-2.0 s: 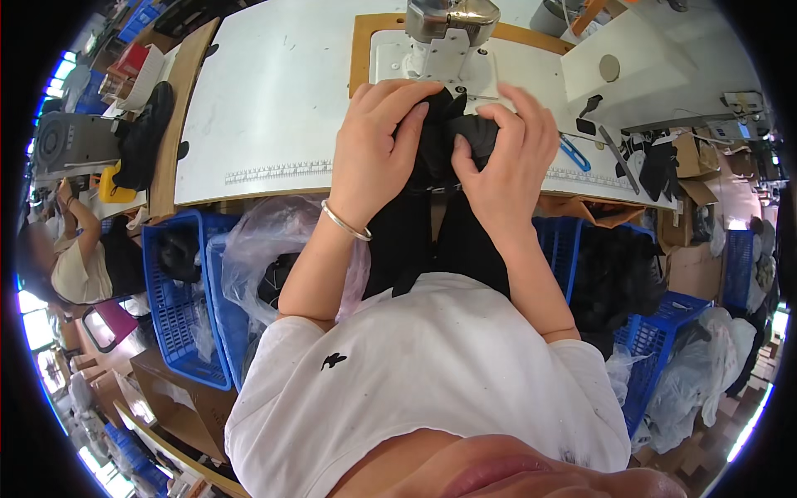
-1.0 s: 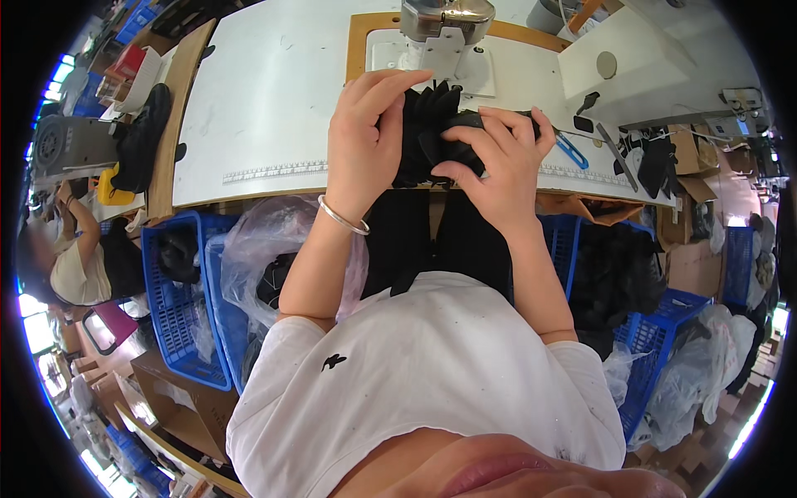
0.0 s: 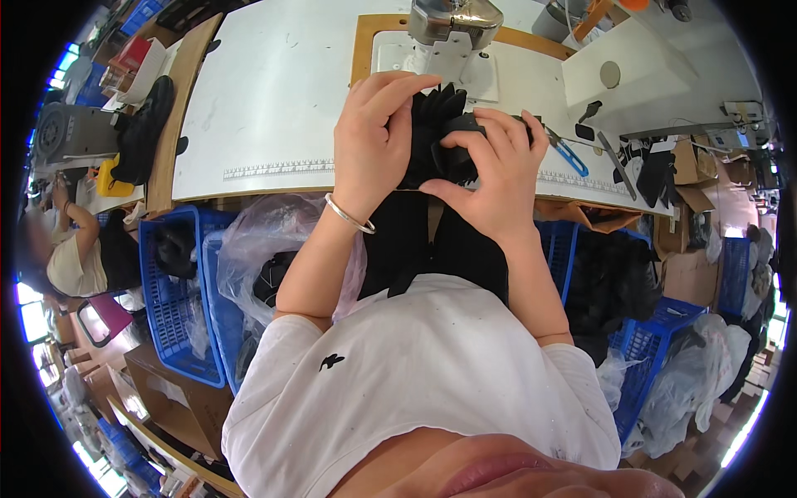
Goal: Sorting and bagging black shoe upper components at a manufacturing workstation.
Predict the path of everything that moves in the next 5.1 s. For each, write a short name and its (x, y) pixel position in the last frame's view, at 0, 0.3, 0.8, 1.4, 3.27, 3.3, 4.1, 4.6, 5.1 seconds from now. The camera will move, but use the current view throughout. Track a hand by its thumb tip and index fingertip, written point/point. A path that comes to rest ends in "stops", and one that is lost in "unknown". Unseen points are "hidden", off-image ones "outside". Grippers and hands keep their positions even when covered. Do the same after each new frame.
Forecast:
left hand: (397, 98)/(427, 79) (403, 101)/(424, 83) (404, 98)/(429, 84) (403, 94)/(427, 80) (449, 114)/(458, 93) (444, 112)/(454, 90) (424, 91)/(433, 73) (413, 85)/(420, 71) (409, 84)/(420, 71)
right hand: (452, 157)/(448, 141) (456, 150)/(455, 145) (437, 153)/(449, 138) (443, 158)/(450, 150) (460, 146)/(482, 138) (462, 144)/(484, 131) (448, 144)/(464, 141) (452, 143)/(443, 101) (449, 147)/(441, 127)

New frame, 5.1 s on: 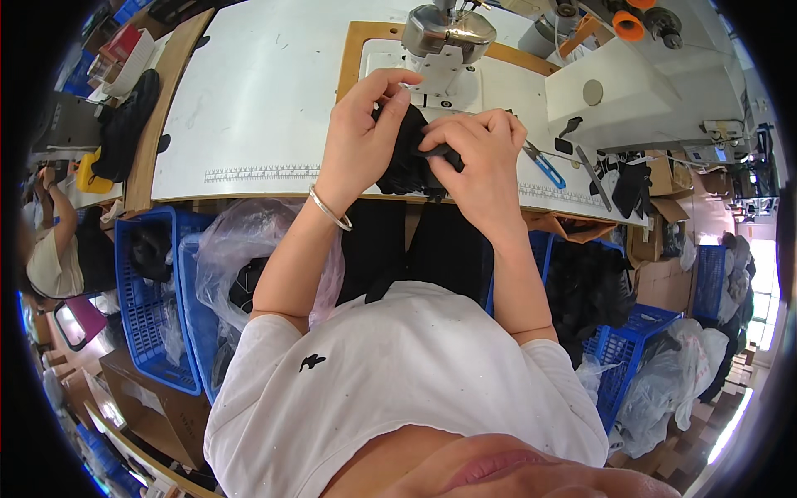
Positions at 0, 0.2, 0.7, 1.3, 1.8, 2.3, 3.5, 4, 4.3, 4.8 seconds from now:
tied bundle of black shoe upper pieces: (421, 151) (422, 151) (420, 155) (416, 154) (411, 152) (405, 148) (390, 145) (386, 145) stops
left hand: (401, 94)/(413, 83) (401, 93)/(415, 83) (397, 96)/(413, 84) (391, 91)/(403, 74) (380, 82)/(397, 78) (387, 88)/(393, 77) (367, 104)/(369, 84) (358, 105)/(360, 92) (351, 98)/(361, 90) (351, 94)/(362, 91)
right hand: (435, 158)/(429, 138) (432, 154)/(429, 131) (415, 164)/(430, 150) (419, 160)/(423, 154) (401, 155)/(420, 143) (416, 140)/(419, 137) (399, 129)/(398, 121) (388, 142)/(392, 127) (390, 137)/(396, 124) (393, 136)/(397, 125)

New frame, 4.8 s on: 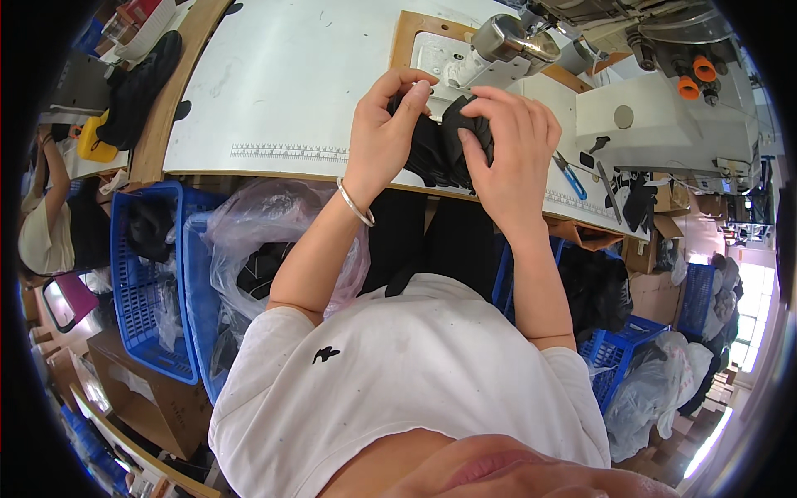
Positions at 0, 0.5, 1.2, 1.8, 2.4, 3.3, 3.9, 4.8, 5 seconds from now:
left hand: (425, 86)/(432, 84) (418, 81)/(429, 88) (407, 102)/(415, 104) (407, 110)/(415, 103) (411, 111)/(416, 104) (417, 105)/(418, 105) (417, 98)/(415, 108) (422, 96)/(419, 114) (427, 93)/(423, 110)
right hand: (459, 134)/(466, 124) (443, 138)/(454, 130) (440, 136)/(444, 127) (442, 138)/(446, 130) (445, 135)/(448, 124) (440, 144)/(443, 136) (453, 147)/(444, 145) (447, 149)/(446, 144) (447, 153)/(445, 146)

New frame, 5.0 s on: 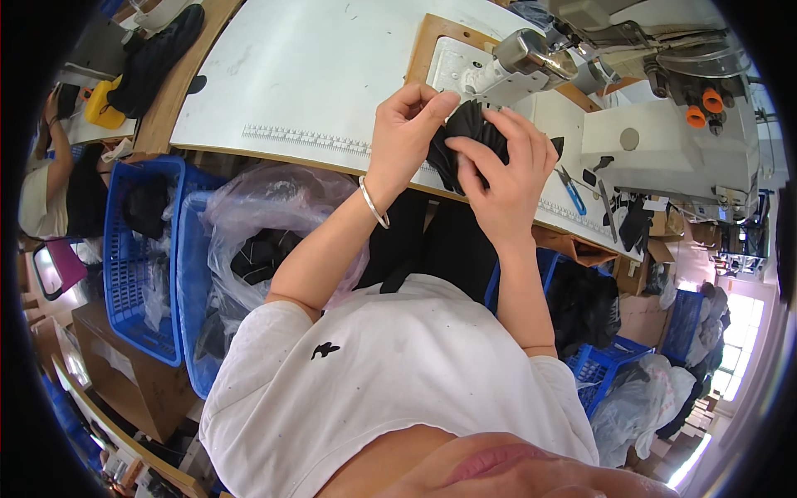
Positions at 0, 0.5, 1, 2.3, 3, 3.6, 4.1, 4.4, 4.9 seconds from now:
tied bundle of black shoe upper pieces: (468, 144) (476, 141) (479, 142) (510, 184) (252, 71) (235, 78) (222, 83) (214, 86) (214, 86)
tied bundle of black shoe upper pieces: hidden hidden hidden (263, 260) (263, 260) (263, 260) (263, 260) (252, 278) (245, 264)
left hand: (450, 94)/(443, 110) (470, 86)/(457, 115) (453, 130)/(451, 109) (501, 224)/(479, 130) (222, 61)/(205, 43) (287, 313)/(285, 313) (256, 270)/(243, 265) (255, 268)/(241, 262) (263, 265)/(238, 255)
right hand: (462, 155)/(461, 147) (459, 154)/(461, 141) (469, 145)/(467, 133) (574, 199)/(590, 161) (275, 42)/(254, 47) (468, 194)/(473, 179) (455, 189)/(462, 178) (459, 191)/(467, 177) (463, 196)/(472, 178)

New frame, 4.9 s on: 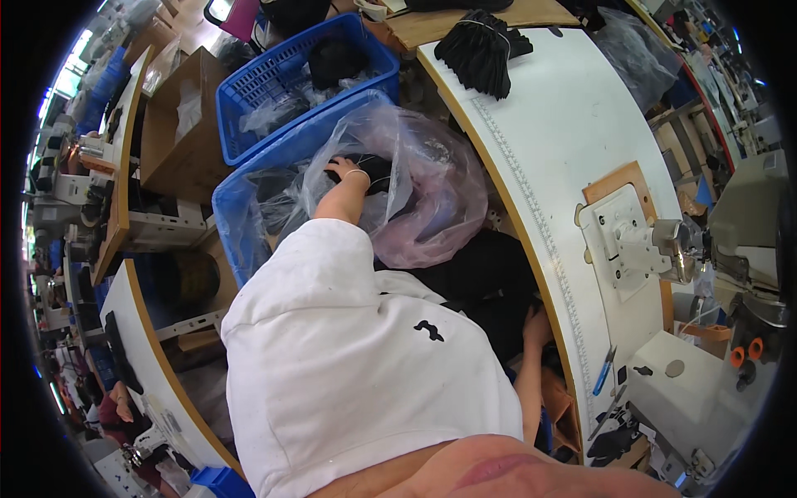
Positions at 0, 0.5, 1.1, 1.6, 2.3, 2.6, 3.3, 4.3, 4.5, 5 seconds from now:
tied bundle of black shoe upper pieces: (366, 173) (364, 184) (368, 187) (437, 153) (625, 243) (614, 247) (615, 265) (612, 265) (608, 264) (604, 271)
left hand: (357, 194)/(349, 168) (353, 197)/(343, 175) (355, 204)/(344, 186) (316, 104)/(375, 99) (592, 247)/(610, 161) (623, 248)/(645, 151) (599, 285)/(636, 262) (602, 290)/(632, 254) (604, 296)/(629, 257) (607, 304)/(625, 265)
right hand: (527, 307)/(545, 303) (529, 300)/(544, 295) (523, 305)/(533, 303) (466, 256)/(465, 243) (616, 252)/(635, 245) (593, 256)/(621, 253) (613, 287)/(630, 272) (614, 297)/(624, 293) (616, 302)/(624, 299) (611, 308)/(622, 308)

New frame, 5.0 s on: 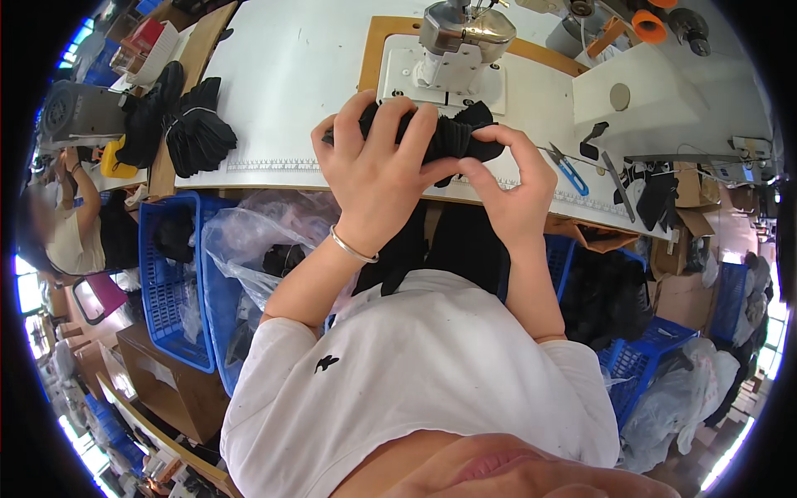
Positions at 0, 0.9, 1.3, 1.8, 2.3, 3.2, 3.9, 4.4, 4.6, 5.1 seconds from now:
left hand: (462, 153)/(422, 112) (442, 151)/(410, 107) (433, 144)/(403, 105) (429, 140)/(401, 109) (425, 136)/(398, 109) (422, 134)/(399, 108) (421, 132)/(399, 109) (433, 142)/(400, 110) (430, 140)/(400, 109) (423, 136)/(397, 109)
right hand: (468, 152)/(479, 136) (480, 137)/(487, 126) (464, 138)/(471, 127) (462, 137)/(474, 121) (441, 139)/(464, 125) (470, 125)/(477, 117) (467, 124)/(470, 115) (457, 132)/(454, 115) (463, 128)/(465, 112) (460, 127)/(467, 116)

